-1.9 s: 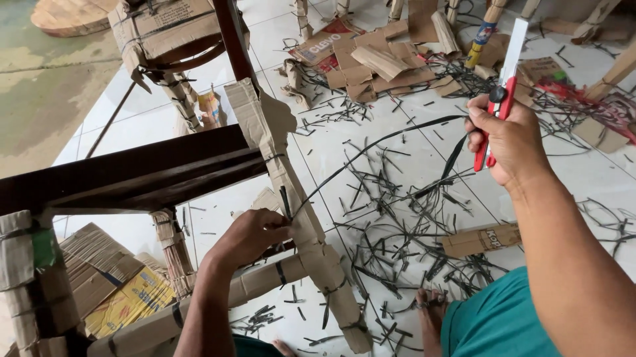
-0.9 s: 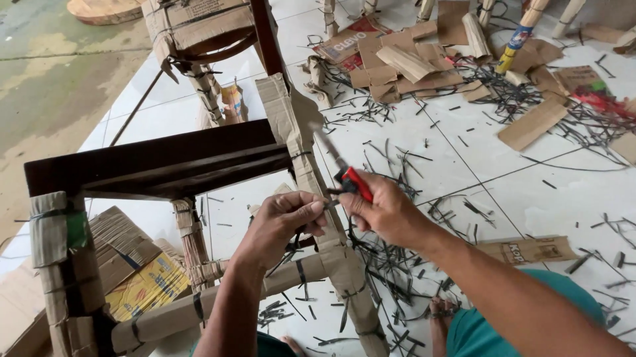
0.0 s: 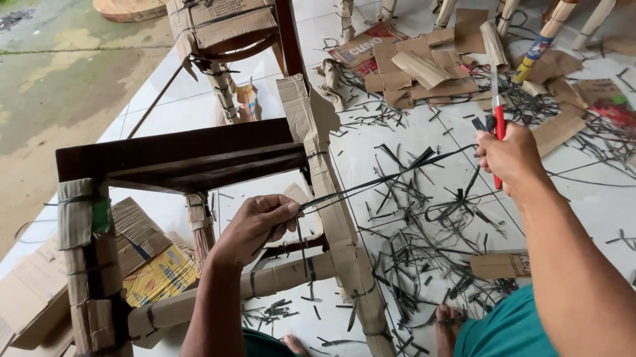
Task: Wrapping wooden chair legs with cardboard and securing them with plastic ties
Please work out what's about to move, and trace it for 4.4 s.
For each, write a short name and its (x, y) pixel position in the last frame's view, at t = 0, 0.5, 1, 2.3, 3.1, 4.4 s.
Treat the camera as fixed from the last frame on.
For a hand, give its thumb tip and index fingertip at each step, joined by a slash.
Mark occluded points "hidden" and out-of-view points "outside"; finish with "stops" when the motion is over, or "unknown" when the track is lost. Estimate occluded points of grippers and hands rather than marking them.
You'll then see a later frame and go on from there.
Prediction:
red utility knife: (499, 123) (511, 125) (468, 170) (424, 240) stops
long black plastic tie strip: (388, 178) (394, 183) (378, 191) (331, 186) (355, 197) (354, 220)
left hand: (298, 206)/(297, 219) (311, 223)/(309, 224) (284, 185)/(288, 200) (298, 173)/(318, 199) (298, 186)/(287, 213) (325, 208)/(306, 208)
right hand: (481, 133)/(482, 141) (492, 135)/(492, 142) (464, 180)/(465, 181) (345, 173)/(336, 171) (517, 104)/(515, 115) (346, 218)/(348, 214)

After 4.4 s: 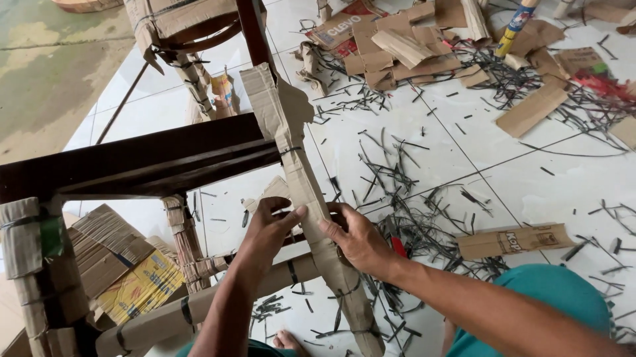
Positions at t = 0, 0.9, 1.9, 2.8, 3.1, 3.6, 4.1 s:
long black plastic tie strip: (333, 216) (336, 233) (339, 241) (304, 239) (317, 217) (326, 221) (327, 224)
left hand: (300, 207)/(284, 207) (301, 211)/(304, 220) (309, 233)/(307, 239) (298, 234)/(305, 238) (315, 224)/(321, 228) (312, 235)/(314, 232) (326, 236)/(308, 247)
right hand: (324, 216)/(328, 210) (323, 212)/(311, 223) (325, 219)/(327, 235) (309, 234)/(302, 215) (317, 225)/(314, 234) (335, 208)/(330, 227) (322, 213)/(334, 235)

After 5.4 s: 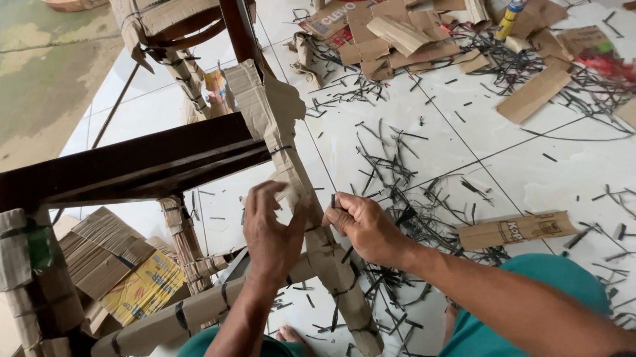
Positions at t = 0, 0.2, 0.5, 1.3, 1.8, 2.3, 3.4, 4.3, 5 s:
long black plastic tie strip: (324, 224) (325, 222) (324, 223) (306, 257) (304, 272) (309, 265) (309, 279) (308, 282) (324, 287)
left hand: (303, 197)/(285, 186) (318, 224)/(322, 222) (321, 227)/(325, 224) (310, 225)/(313, 231) (303, 226)/(308, 235) (302, 238)/(301, 230) (299, 224)/(293, 238) (298, 225)/(292, 236) (290, 234)/(291, 241)
right hand: (330, 211)/(337, 236) (327, 210)/(335, 232) (325, 207)/(334, 231) (304, 270)/(297, 229) (310, 231)/(298, 215) (316, 218)/(326, 234) (316, 229)/(304, 213) (308, 211)/(316, 221) (345, 184)/(345, 196)

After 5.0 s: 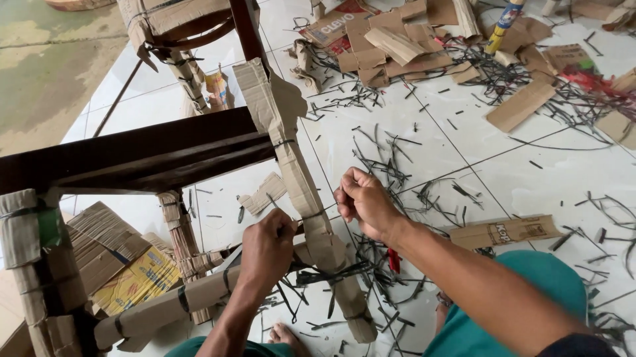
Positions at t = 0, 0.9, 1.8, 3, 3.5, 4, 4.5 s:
left hand: (292, 225)/(292, 231) (307, 230)/(308, 240) (301, 228)/(294, 206) (283, 237)/(282, 220) (293, 223)/(294, 237) (289, 217)/(293, 225) (314, 226)/(298, 228)
right hand: (345, 177)/(345, 188) (314, 234)/(311, 237) (321, 211)/(308, 206) (344, 198)/(343, 209) (322, 192)/(326, 211) (328, 209)/(335, 217) (318, 246)/(318, 250)

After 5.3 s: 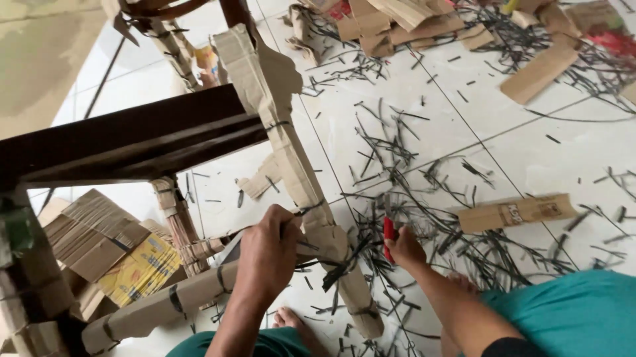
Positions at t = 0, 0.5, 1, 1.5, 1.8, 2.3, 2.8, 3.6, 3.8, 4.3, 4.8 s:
red utility knife: (389, 234) (394, 235) (419, 173) (389, 232) (365, 225) (359, 175) (351, 216) (414, 166) (455, 140) (402, 255) (399, 269)
long black plastic tie strip: (333, 268) (324, 267) (335, 272) (342, 269) (341, 270) (333, 276) (303, 259) (332, 170) (356, 166) (326, 223) (335, 246)
left hand: (293, 221)/(296, 228) (298, 225)/(301, 231) (297, 222)/(299, 233) (295, 226)/(302, 241) (297, 224)/(301, 234) (290, 221)/(296, 230) (255, 198)/(262, 203) (279, 202)/(285, 217) (287, 225)/(285, 237) (278, 237)/(277, 238) (284, 220)/(296, 216)
right hand: (386, 238)/(398, 236) (392, 252)/(402, 242) (416, 186)/(431, 170) (398, 240)/(392, 225) (376, 237)/(378, 220) (346, 188)/(362, 187) (322, 225)/(318, 223) (383, 164)/(382, 164) (422, 135)/(424, 136) (381, 252)/(388, 265) (397, 279)/(402, 276)

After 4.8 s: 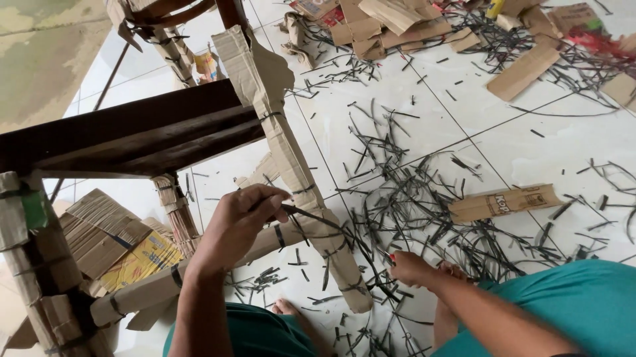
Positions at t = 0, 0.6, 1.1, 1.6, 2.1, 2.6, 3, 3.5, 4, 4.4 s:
red utility knife: (394, 259) (396, 281) (393, 269) stops
long black plastic tie strip: (326, 223) (320, 219) (324, 207) (325, 197) (309, 154) (327, 148) (318, 152) (309, 151) (315, 162) (313, 163)
left hand: (279, 200)/(290, 197) (287, 200)/(290, 206) (315, 196)/(316, 194) (290, 183)/(285, 201) (288, 163)/(284, 181) (274, 161)/(280, 168) (282, 168)/(290, 178) (283, 150)/(301, 163) (281, 159)/(298, 156) (282, 157)/(297, 153)
right hand: (392, 269)/(397, 266) (385, 260)/(389, 266) (320, 210)/(329, 215) (381, 142)/(384, 126) (331, 144)/(332, 160) (349, 128)/(342, 137) (330, 134)/(325, 140) (310, 148)/(304, 153) (333, 162)/(319, 165) (325, 165)/(303, 161)

